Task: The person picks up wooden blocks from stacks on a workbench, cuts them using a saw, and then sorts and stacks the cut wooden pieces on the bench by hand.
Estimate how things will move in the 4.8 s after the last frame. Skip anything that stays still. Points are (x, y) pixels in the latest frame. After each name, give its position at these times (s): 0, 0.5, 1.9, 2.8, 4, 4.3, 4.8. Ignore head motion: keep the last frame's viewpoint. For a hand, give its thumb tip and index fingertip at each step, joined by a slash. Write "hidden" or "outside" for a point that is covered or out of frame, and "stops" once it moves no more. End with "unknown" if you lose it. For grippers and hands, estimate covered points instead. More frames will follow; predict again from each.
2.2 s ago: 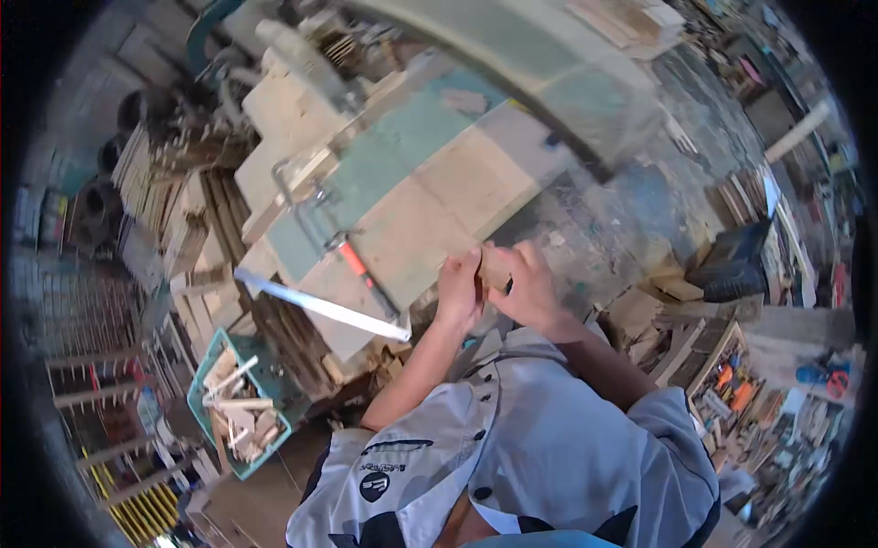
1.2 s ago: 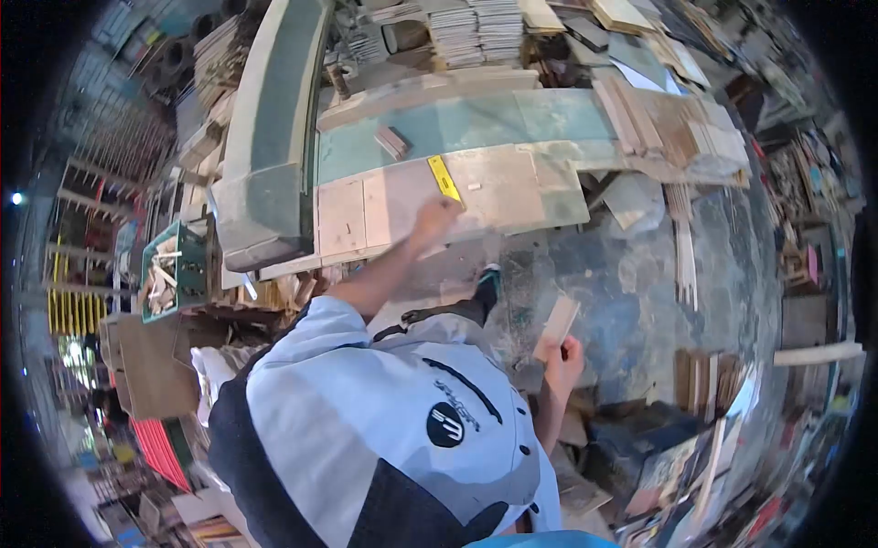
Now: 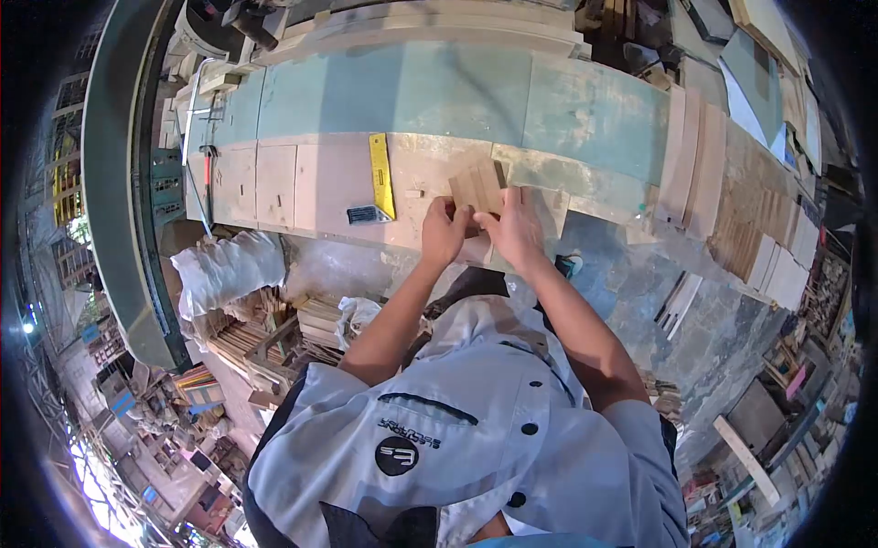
bundle of short wooden blocks: (490, 189) (485, 196) (758, 172) (768, 213) stops
bundle of short wooden blocks: (466, 195) (467, 202) (748, 155) (761, 210) hidden hidden hidden
bundle of long wooden strips: (700, 164) (700, 164) (700, 164) (700, 164) (698, 161) (705, 164) (708, 189)
left hand: (466, 209)/(452, 206) (462, 222)/(452, 184) (759, 167)/(757, 166) (764, 211)/(755, 217) (671, 192)/(660, 191) (687, 199)/(668, 176) (705, 234)/(692, 199)
right hand: (479, 217)/(504, 189) (470, 231)/(505, 171) (674, 288)/(677, 270) (755, 313)/(751, 307) (705, 205)/(715, 197) (710, 215)/(714, 211) (705, 247)/(720, 231)

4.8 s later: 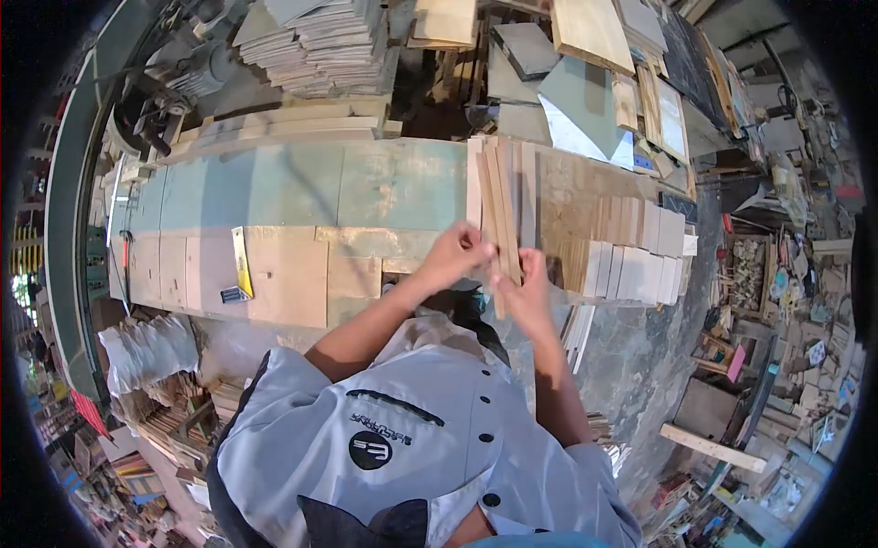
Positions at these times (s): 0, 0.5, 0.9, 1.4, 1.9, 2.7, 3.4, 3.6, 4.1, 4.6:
bundle of long wooden strips: (502, 219) (468, 257) (443, 278) (387, 340) (295, 410) (172, 421) (112, 369) (113, 353) (156, 219) (202, 178)
left hand: (496, 260)/(484, 233) (447, 208)/(445, 175) (409, 218)/(404, 185) (303, 307)/(292, 297) (230, 406)/(222, 395) (152, 441)/(152, 427) (100, 369)/(102, 361) (100, 349)/(102, 343) (115, 318)/(117, 316) (154, 205)/(152, 195)
right hand: (494, 272)/(513, 253) (461, 331)/(488, 303) (447, 349)/(468, 311) (440, 390)/(416, 345) (335, 450)/(313, 416) (192, 423)/(167, 417) (120, 381)/(108, 363) (112, 367)/(100, 351) (140, 238)/(134, 220) (187, 188)/(179, 171)

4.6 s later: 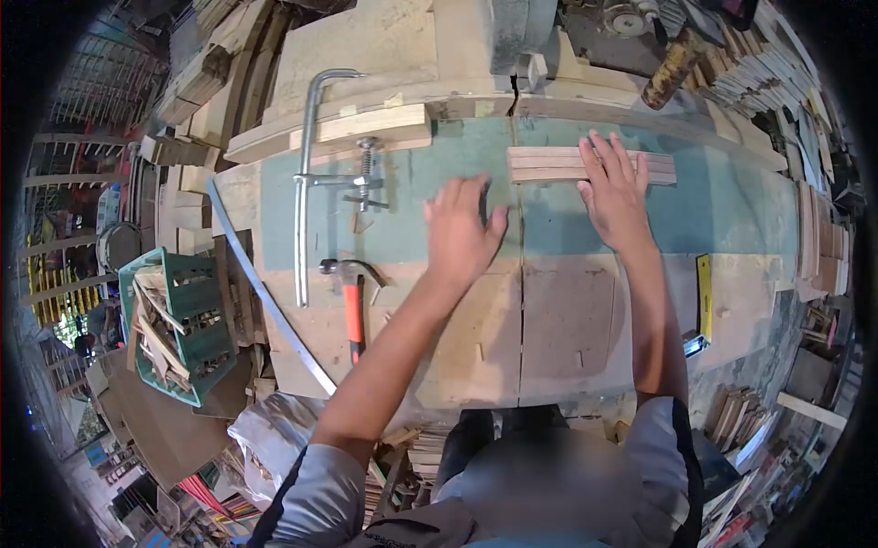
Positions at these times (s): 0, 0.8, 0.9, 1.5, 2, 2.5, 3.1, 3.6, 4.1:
bundle of long wooden strips: (590, 166) (587, 128) (589, 127) (596, 131) (581, 125) (531, 120) (534, 122) hidden hidden
radial saw head with grey guard and handle: (521, 34) (521, 34) (521, 34) (521, 34) (530, 36) (532, 5) (541, 27) (547, 75) outside
left hand: (498, 207)/(486, 182) (515, 145)/(506, 124) (515, 145)/(507, 123) (578, 145)/(567, 125) (694, 100)/(662, 71) (701, 171)/(684, 139) (704, 228)/(695, 198) (698, 300)/(697, 265) (699, 196)/(689, 158)
right hand: (590, 181)/(581, 143) (584, 146)/(578, 116) (584, 143)/(579, 115) (576, 148)/(597, 118) (568, 147)/(592, 117) (577, 150)/(592, 119) (573, 161)/(586, 128) (564, 160)/(576, 123) (568, 152)/(583, 115)

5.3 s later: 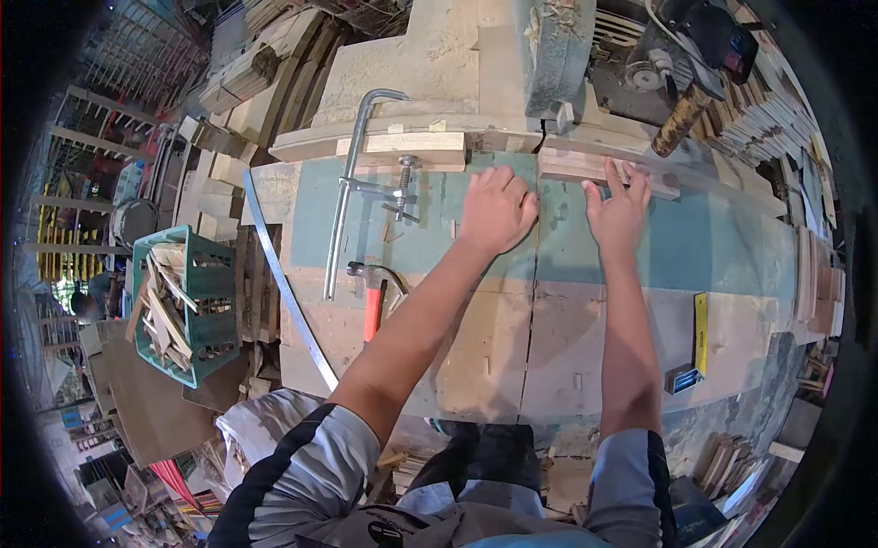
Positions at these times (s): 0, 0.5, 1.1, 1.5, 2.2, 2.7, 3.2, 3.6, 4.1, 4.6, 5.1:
bundle of long wooden strips: (606, 170) (608, 172) (612, 173) (584, 177) (549, 157) (548, 158) (551, 159) (551, 156) (553, 159) (531, 158) (532, 153)
radial saw head with grey guard and handle: (560, 58) (560, 58) (560, 58) (560, 58) (560, 58) (560, 58) (560, 58) (560, 58) (554, 64) (564, 83) (577, 118)
left hand: (527, 202)/(521, 188) (538, 285)/(538, 270) (541, 179)/(530, 155) (518, 176)/(510, 166) (519, 198)/(515, 167) (517, 198)/(512, 165) (507, 161)/(505, 159) stops
right hand: (588, 184)/(607, 161) (589, 184)/(608, 160) (662, 195)/(686, 178) (651, 186)/(659, 174) (622, 166)/(620, 172) (624, 179)/(622, 170) (610, 172)/(627, 172) (690, 153)/(672, 148) (731, 131)/(682, 116) (755, 225)/(702, 193) (751, 309)/(711, 262)

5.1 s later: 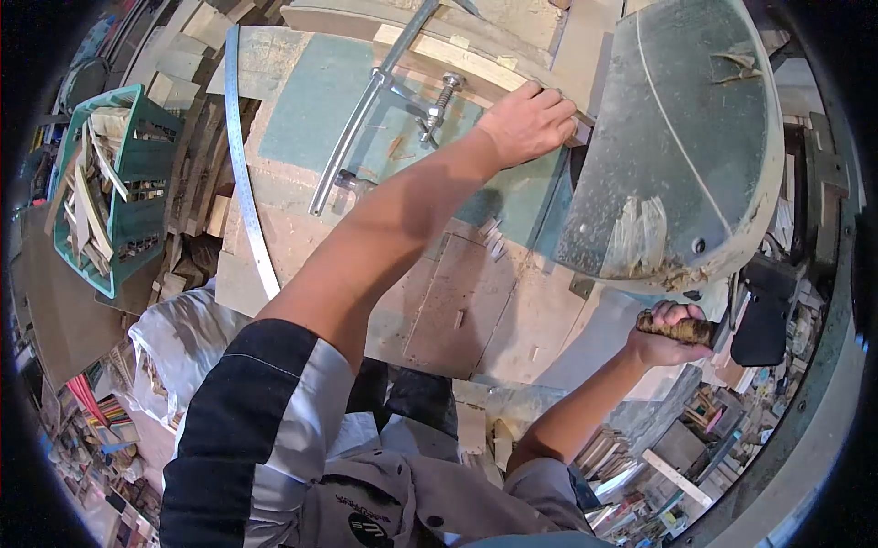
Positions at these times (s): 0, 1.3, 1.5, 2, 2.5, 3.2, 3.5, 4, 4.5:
bundle of long wooden strips: (580, 134) (626, 169) (626, 169) (626, 169) (626, 169) (626, 169) (626, 169) (626, 169) (597, 153)
bundle of short wooden blocks: hidden (547, 134) (544, 134) (539, 131) (539, 139) (534, 168) (621, 225) (666, 285) (666, 285)
radial saw head with grey guard and handle: (679, 158) (656, 95) stops
left hand: (556, 129)/(556, 125) (487, 199)/(489, 182) (482, 195)/(486, 176) (483, 198)/(482, 179) (482, 198)/(483, 178) (487, 196)/(489, 180) (485, 194)/(488, 178) (572, 157)/(557, 145) (564, 139)/(558, 146)
right hand: (710, 357)/(693, 306) (540, 161)/(550, 134) (547, 153)/(551, 132) (545, 143)/(554, 123) (544, 154)/(548, 133) (517, 184)/(534, 157) (611, 239)/(636, 220) (654, 214)/(650, 208) (624, 177)/(620, 171)

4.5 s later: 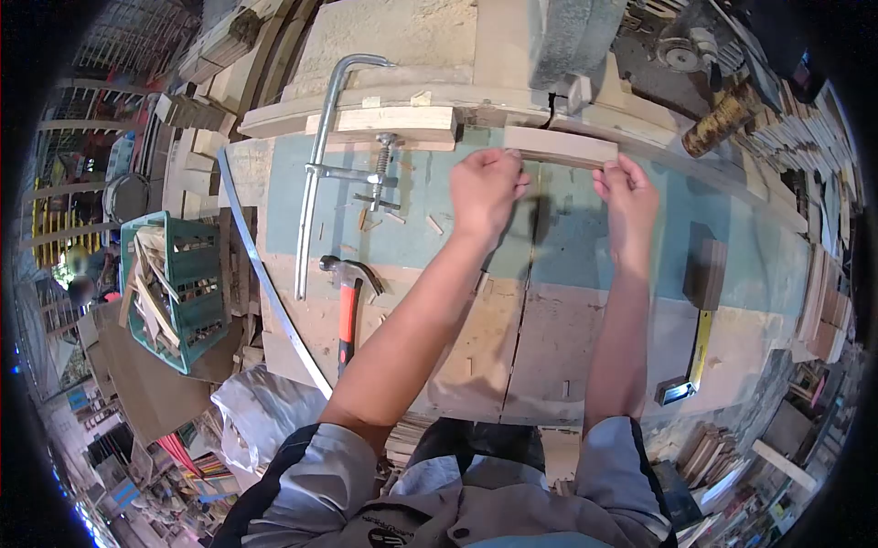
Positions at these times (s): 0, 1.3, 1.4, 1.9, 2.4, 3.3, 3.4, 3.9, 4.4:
bundle of long wooden strips: (560, 148) (523, 136) (523, 136) (523, 136) (517, 135) (513, 139) (517, 139) (515, 137) (515, 132)
radial saw head with grey guard and handle: (576, 44) (576, 44) (576, 44) (576, 44) (578, 32) (616, 62) (624, 67) (626, 108) (592, 40)
left hand: (515, 150)/(517, 159) (513, 145)/(507, 143) stops
right hand: (610, 162)/(609, 156) (555, 168)/(572, 140) (558, 163)/(571, 136) (552, 157)/(565, 146) (780, 108)/(740, 80) (788, 283)/(750, 219) (784, 301)/(749, 234) (764, 376)/(746, 295) (781, 168)/(737, 133)

